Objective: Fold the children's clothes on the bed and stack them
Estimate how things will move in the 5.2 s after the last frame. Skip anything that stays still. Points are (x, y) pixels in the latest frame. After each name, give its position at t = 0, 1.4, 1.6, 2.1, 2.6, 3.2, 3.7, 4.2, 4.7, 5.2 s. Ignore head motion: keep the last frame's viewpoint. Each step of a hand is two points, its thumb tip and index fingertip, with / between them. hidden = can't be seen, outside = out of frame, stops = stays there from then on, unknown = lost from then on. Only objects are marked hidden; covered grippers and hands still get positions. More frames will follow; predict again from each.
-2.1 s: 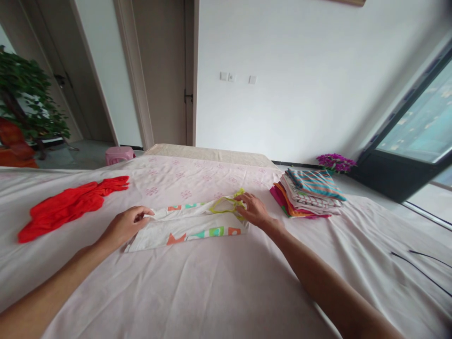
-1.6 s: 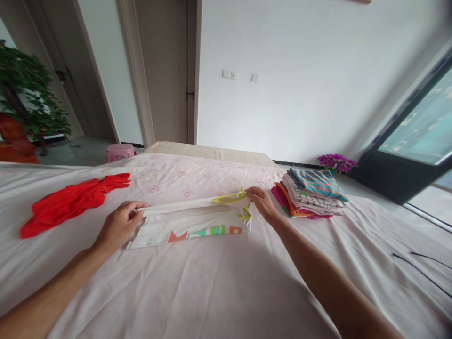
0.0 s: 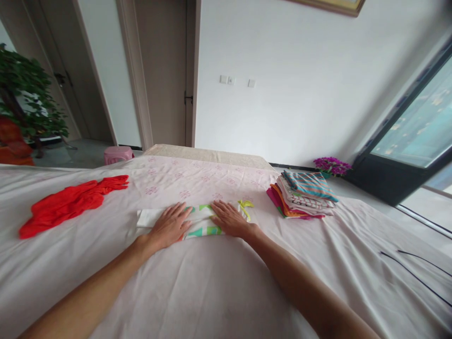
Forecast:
white printed child's top: (198, 220) (189, 224) (191, 222) (209, 220) (214, 221) (208, 221) (207, 220) (196, 220) (210, 223) (216, 221)
right hand: (214, 218)/(211, 205) (222, 217)/(220, 207) (222, 217)/(220, 207) (222, 217)/(221, 208) (222, 217)/(221, 208) (222, 217)/(220, 208) (224, 217)/(221, 207) (218, 225)/(213, 221) (220, 224)/(214, 215) (224, 220)/(219, 220)

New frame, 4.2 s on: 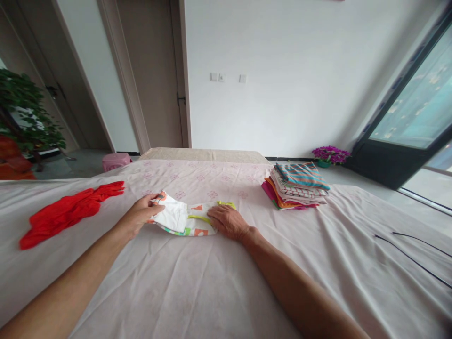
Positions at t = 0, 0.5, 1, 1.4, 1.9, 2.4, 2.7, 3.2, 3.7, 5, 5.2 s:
white printed child's top: (188, 218) (201, 220) (209, 218) (209, 218) (208, 217) (209, 219) (209, 219) (207, 219) (206, 220) stops
left hand: (167, 205)/(164, 196) (203, 204)/(200, 193) (205, 214)/(211, 207) (203, 221)/(210, 209) (212, 226)/(212, 210) (213, 235)/(219, 216) (213, 232)/(217, 213) (211, 221)/(210, 208) (201, 215)/(192, 202) (199, 213)/(189, 197) (198, 213)/(189, 196)
right hand: (211, 221)/(206, 218) (212, 221)/(206, 213) (216, 216)/(212, 216) (219, 209)/(215, 210) (218, 209)/(217, 198) (221, 211)/(218, 208) (222, 208)/(220, 206) (219, 211)/(216, 202) (218, 212)/(219, 201) (220, 210)/(217, 202) (220, 210)/(216, 203)

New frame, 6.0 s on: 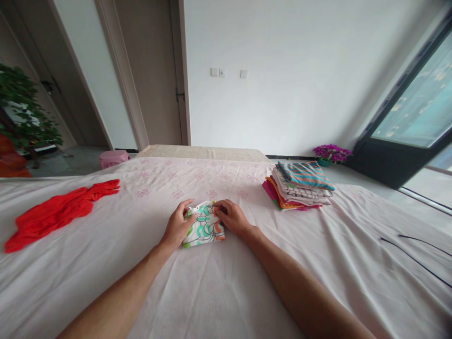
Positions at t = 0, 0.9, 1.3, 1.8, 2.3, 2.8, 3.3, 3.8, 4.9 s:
left hand: (197, 214)/(193, 200) (199, 214)/(195, 198) (199, 214)/(196, 200) (200, 215)/(199, 204) (201, 215)/(201, 207) (200, 215)/(200, 207) (200, 214)/(201, 207) (200, 214)/(199, 204) (198, 212)/(196, 202)
right hand: (218, 212)/(213, 207) (214, 213)/(215, 199) (214, 212)/(216, 195) (213, 214)/(212, 199) (215, 208)/(212, 209) (214, 211)/(214, 211) (214, 211)/(215, 211) (215, 210)/(216, 211) (211, 213)/(217, 215)

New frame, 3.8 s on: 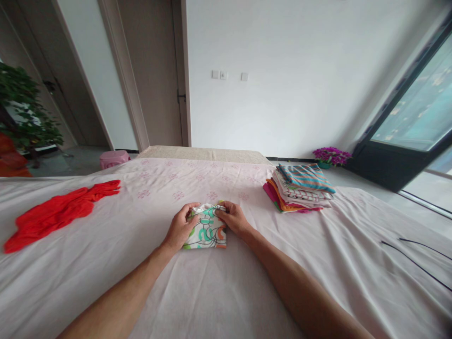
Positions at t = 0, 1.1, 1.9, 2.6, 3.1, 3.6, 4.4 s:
white printed child's top: (206, 228) (205, 228) (206, 232) (205, 238) (202, 232) stops
left hand: (200, 216)/(200, 205) (199, 213)/(197, 204) (199, 213)/(200, 203) (199, 213)/(200, 208) (190, 203)/(190, 198) (198, 211)/(192, 198) (198, 211)/(194, 201)
right hand: (215, 212)/(217, 213) (212, 215)/(218, 217) (215, 222)/(215, 212) (215, 230)/(209, 214) (215, 214)/(222, 221) (212, 221)/(218, 220) (214, 214)/(215, 217)

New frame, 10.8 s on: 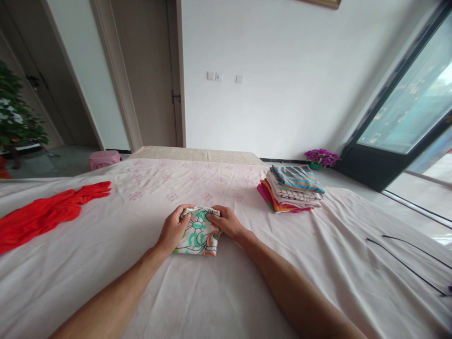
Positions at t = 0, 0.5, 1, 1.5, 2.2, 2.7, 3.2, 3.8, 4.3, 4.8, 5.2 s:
white printed child's top: (198, 232) (198, 232) (197, 232) (198, 232) (201, 225) (251, 165) (296, 167) (300, 167) (295, 171) stops
left hand: (190, 214)/(194, 207) (190, 214)/(194, 208) (191, 216)/(196, 210) (191, 215)/(195, 209) (185, 209)/(185, 201) (184, 209)/(184, 201) (187, 209)/(186, 203) (188, 209)/(187, 204) (186, 209)/(187, 204) (179, 210)/(182, 203) (103, 208)/(101, 198)
right hand: (207, 216)/(212, 220) (207, 216)/(212, 220) (207, 217)/(213, 222) (207, 216)/(212, 221) (212, 209)/(214, 212) (269, 160)/(268, 163) (309, 162)/(313, 165) (310, 169)/(312, 173) unknown

